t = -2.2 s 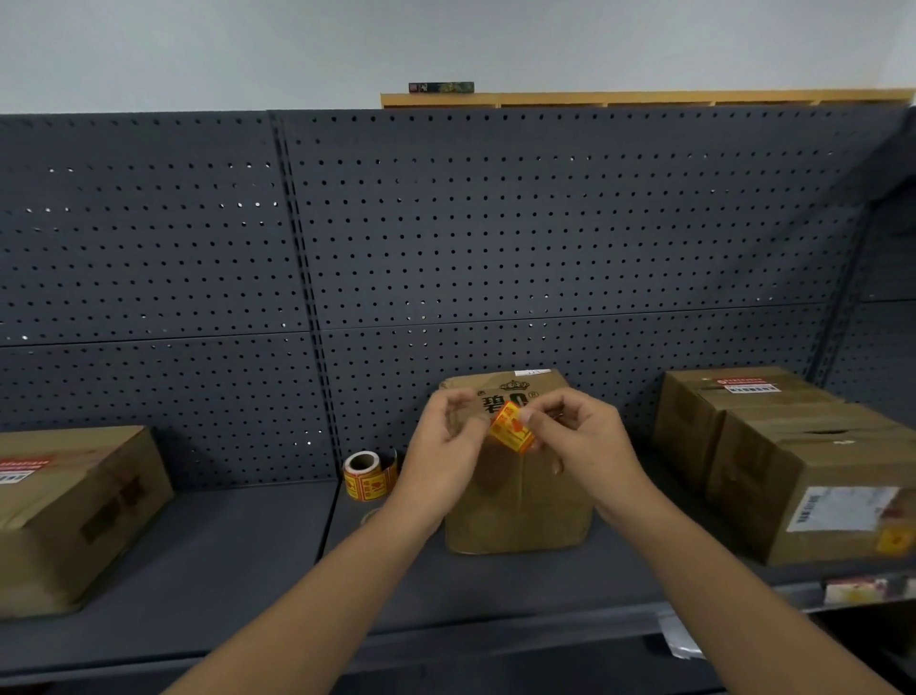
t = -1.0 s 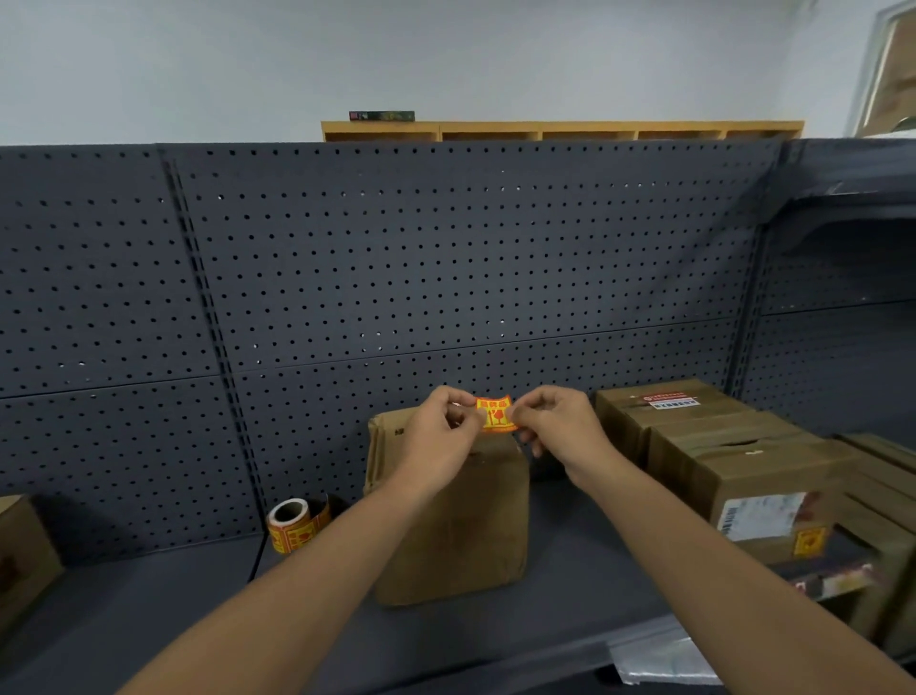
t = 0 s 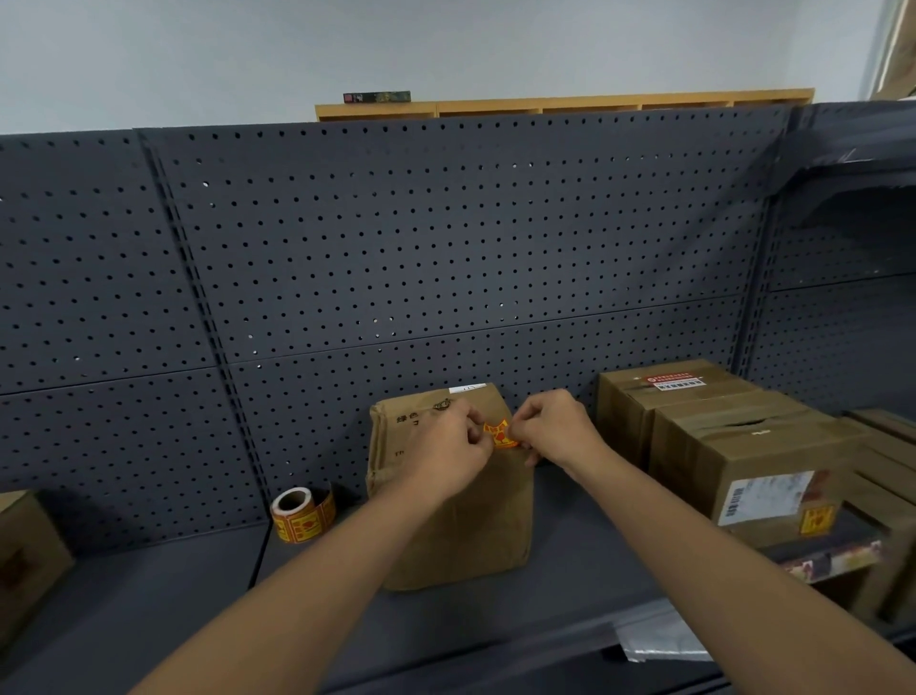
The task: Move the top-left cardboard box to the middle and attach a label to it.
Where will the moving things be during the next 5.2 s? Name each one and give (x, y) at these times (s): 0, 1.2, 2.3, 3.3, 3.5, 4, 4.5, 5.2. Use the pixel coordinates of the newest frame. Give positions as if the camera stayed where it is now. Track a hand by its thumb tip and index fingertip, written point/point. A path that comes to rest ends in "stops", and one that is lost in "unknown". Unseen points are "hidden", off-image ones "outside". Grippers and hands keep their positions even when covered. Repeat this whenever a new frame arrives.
yellow and red fragile sticker: (501, 433) (495, 441) (496, 442) (493, 442) (495, 443) (494, 441) (497, 439) (482, 438)
left hand: (485, 434)/(484, 422) (477, 428)/(473, 416) (469, 431)/(474, 411) (483, 429)/(481, 421) (477, 437)/(478, 418) (470, 434)/(481, 417) (482, 432)/(474, 414) (403, 437)/(390, 427)
right hand: (514, 430)/(515, 432) (496, 423)/(518, 428) (506, 427)/(510, 439) (503, 428)/(520, 443) (493, 430)/(517, 442) (513, 428)/(517, 441) (513, 427)/(514, 449) (487, 434)/(479, 441)

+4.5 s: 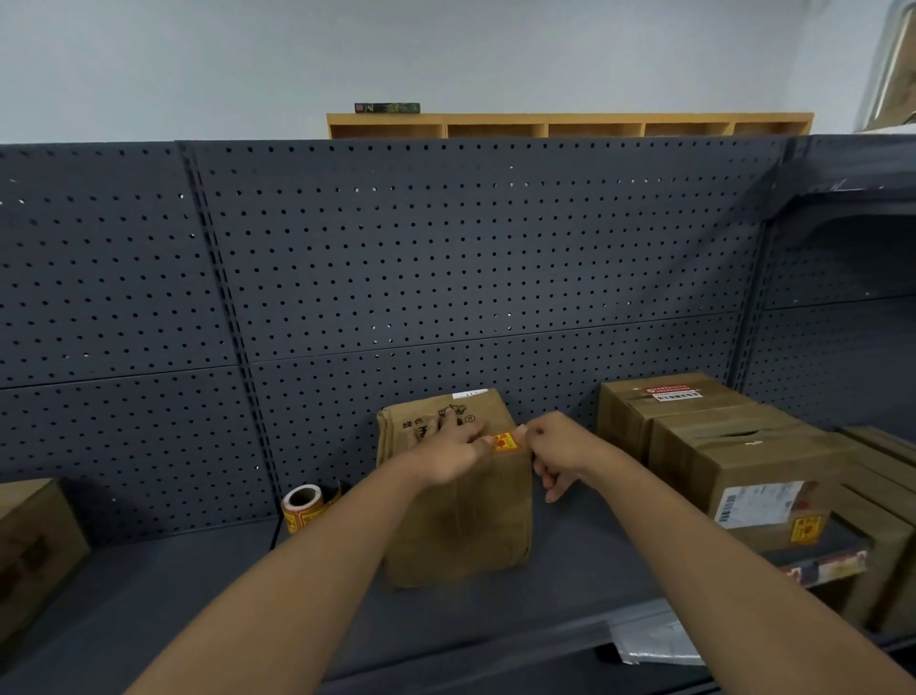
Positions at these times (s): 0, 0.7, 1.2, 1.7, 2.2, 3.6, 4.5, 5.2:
baby wipes cardboard box: (457, 490) (451, 489) (486, 485) (476, 492) (483, 490) (468, 502) stops
yellow sticker roll with loose white backing: (322, 551) (322, 551) (322, 551) hidden hidden (275, 623) (246, 613) (252, 604)
left hand: (490, 434)/(482, 417) (415, 437)/(401, 427) (414, 488)/(422, 508) (409, 432)/(425, 459) (425, 430)/(422, 439) (319, 551)/(333, 532) (291, 583)/(297, 575) (317, 601)/(341, 582)
right hand: (520, 430)/(520, 451) (496, 435)/(487, 442) (422, 438)/(440, 412) (415, 442)/(425, 437) (530, 429)/(534, 443) (376, 471)/(394, 444) (333, 590)/(331, 587) (335, 591)/(343, 598)

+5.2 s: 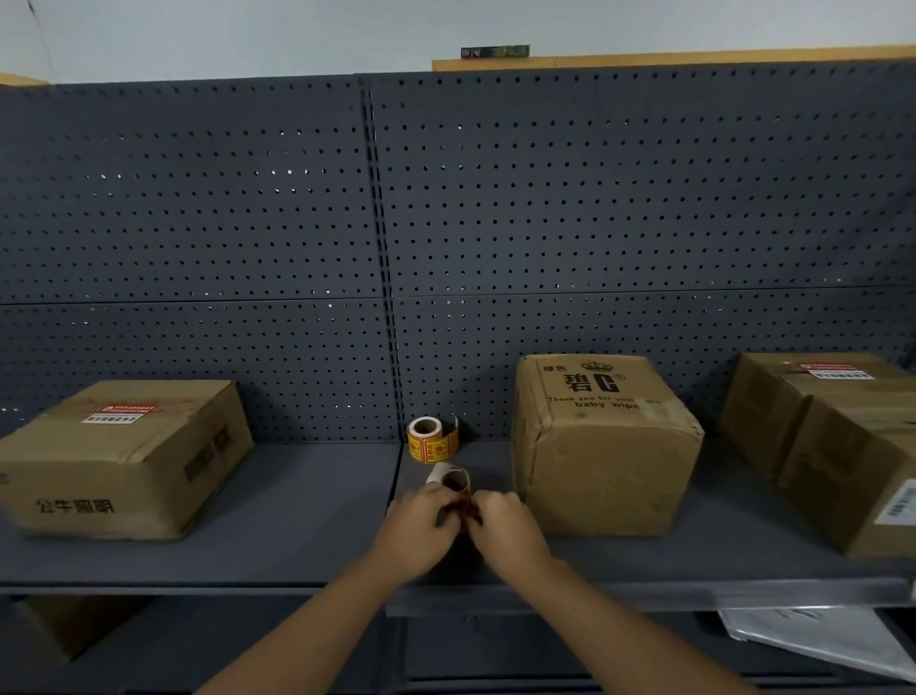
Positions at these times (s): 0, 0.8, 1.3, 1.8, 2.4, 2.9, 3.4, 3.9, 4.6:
yellow and red fragile sticker: hidden hidden hidden (481, 497) (492, 470) (513, 422) (532, 392) (567, 390) (614, 419)
yellow sticker roll with loose white backing: (454, 494) (448, 501) (450, 493) (442, 491) (445, 488) (503, 474) stops
left hand: (452, 515)/(471, 504) (437, 506)/(463, 489) (461, 508)/(476, 493) (438, 488)/(455, 472) (447, 486)/(452, 469) (477, 416)/(483, 443) (513, 392)/(512, 385) (545, 380)/(548, 376) (618, 420)/(612, 391)
right hand: (466, 511)/(470, 518) (465, 508)/(462, 514) (477, 506)/(479, 522) (497, 496)/(497, 511) (512, 469)/(516, 489) (532, 424)/(534, 446) (550, 418)/(544, 409) (594, 372)/(592, 373) (613, 405)/(613, 400)

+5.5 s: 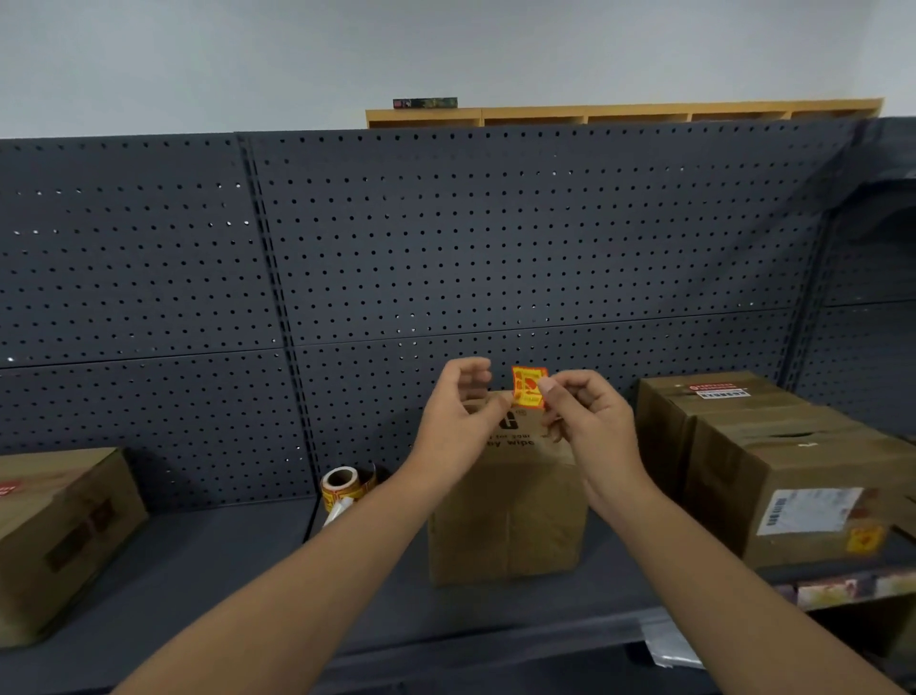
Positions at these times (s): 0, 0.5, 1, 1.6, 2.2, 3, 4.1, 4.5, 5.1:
yellow and red fragile sticker: (530, 387) (546, 373) (554, 386) (562, 430) (559, 437) (563, 447) (550, 452) stops
left hand: (511, 391)/(490, 363) (535, 378)/(518, 357) (540, 386)/(544, 350) (552, 423)/(550, 405) (543, 427)/(546, 413) (553, 437)/(548, 421) (547, 432)/(526, 416) (539, 431)/(527, 414) (546, 443)/(526, 417)
right hand: (547, 386)/(546, 387) (557, 384)/(565, 383) (573, 372)/(581, 363) (568, 425)/(584, 403) (569, 436)/(580, 422) (568, 447)/(577, 437) (555, 425)/(567, 438) (567, 433)/(559, 464) (559, 445)/(556, 465)

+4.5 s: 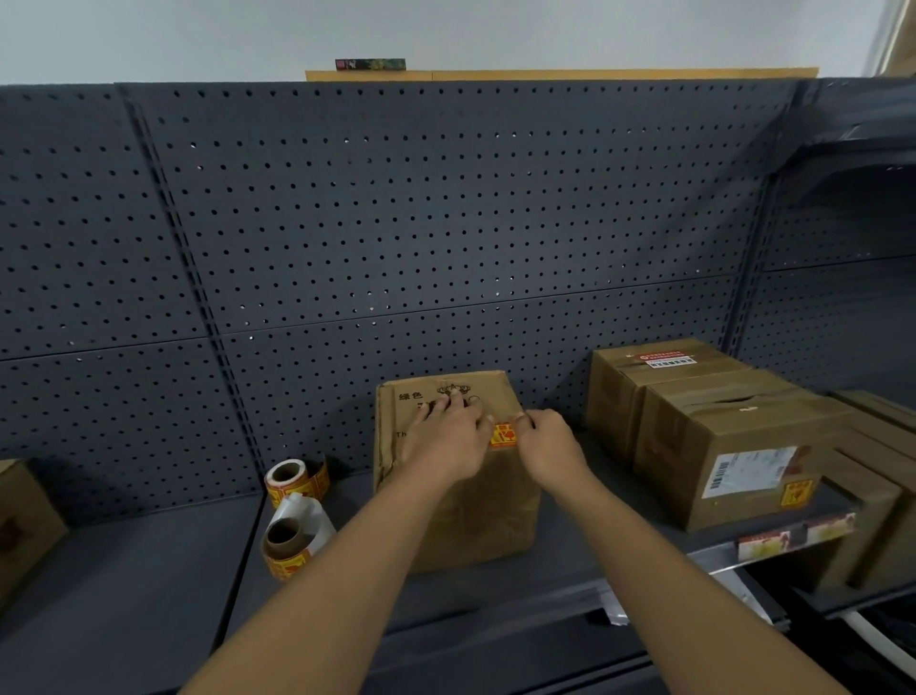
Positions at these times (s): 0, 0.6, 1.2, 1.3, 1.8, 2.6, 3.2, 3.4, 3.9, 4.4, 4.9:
baby wipes cardboard box: (458, 471) (458, 471) (458, 471) (458, 471) (458, 471) (458, 471) (463, 471) (460, 469) (459, 429) (437, 485) (435, 499)
yellow and red fragile sticker: (502, 434) (500, 431) (512, 432) (507, 432) (510, 438) (506, 427) (508, 425) (502, 426) (513, 464) (496, 538) (492, 573)
left hand: (488, 412)/(478, 395) (495, 424)/(476, 398) (498, 410)/(482, 408) (494, 410)/(480, 409) (504, 420)/(488, 400) (485, 404)/(473, 393) (419, 397)/(389, 378) (409, 398)/(375, 405) (411, 404)/(399, 395) (409, 451)/(374, 413) (411, 514)/(348, 447)
right hand: (518, 411)/(511, 443) (509, 425)/(507, 445) (507, 399)/(523, 436) (509, 408)/(528, 440) (508, 417)/(510, 443) (512, 407)/(525, 441) (516, 377)/(513, 403) (500, 389)/(505, 407) (514, 418)/(511, 403) (502, 489)/(495, 440) (503, 530)/(505, 485)

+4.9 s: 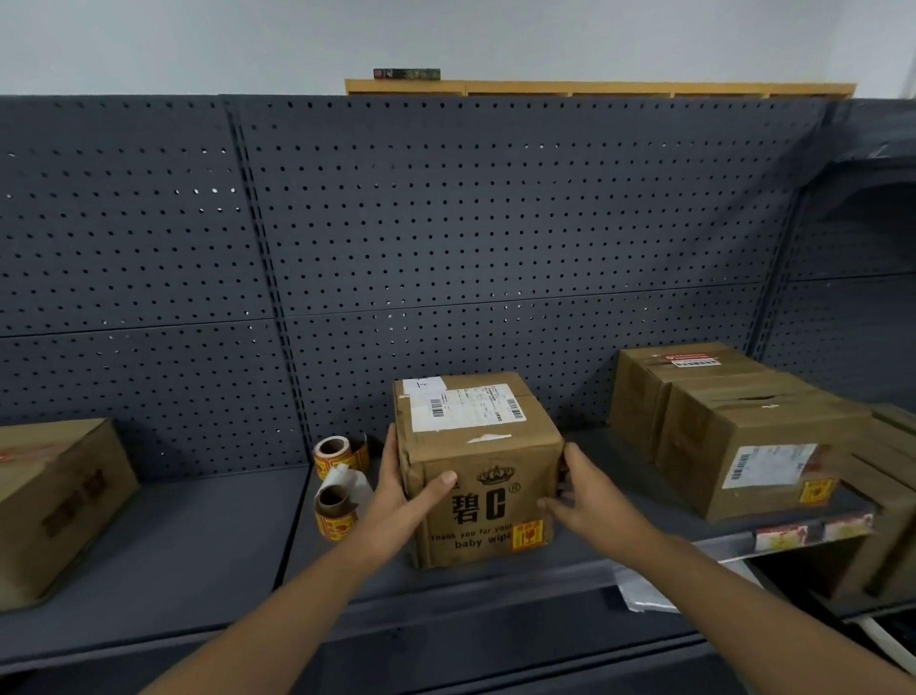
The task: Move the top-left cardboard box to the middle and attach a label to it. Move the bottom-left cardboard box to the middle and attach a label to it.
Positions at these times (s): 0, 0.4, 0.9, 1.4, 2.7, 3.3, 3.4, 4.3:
baby wipes cardboard box: (477, 469) (478, 469) (476, 472) (507, 460) (601, 434) (606, 430) (599, 427) (599, 427)
yellow and red fragile sticker: (528, 535) (528, 534) (528, 534) (555, 522) (652, 482) (654, 477) (647, 483) (647, 483)
left hand: (458, 477)/(399, 420) (416, 427)/(380, 401) (419, 403)/(408, 413) (449, 398)/(454, 400) (569, 372)/(547, 365) (539, 368)/(535, 345) (522, 373)/(517, 347) (257, 449)/(250, 409)
right hand: (536, 501)/(540, 461) (561, 406)/(548, 407) (530, 392)/(532, 394) (564, 386)/(548, 399) (648, 368)/(644, 378) (584, 365)/(584, 354) (566, 372)/(567, 350) (353, 427)/(360, 397)

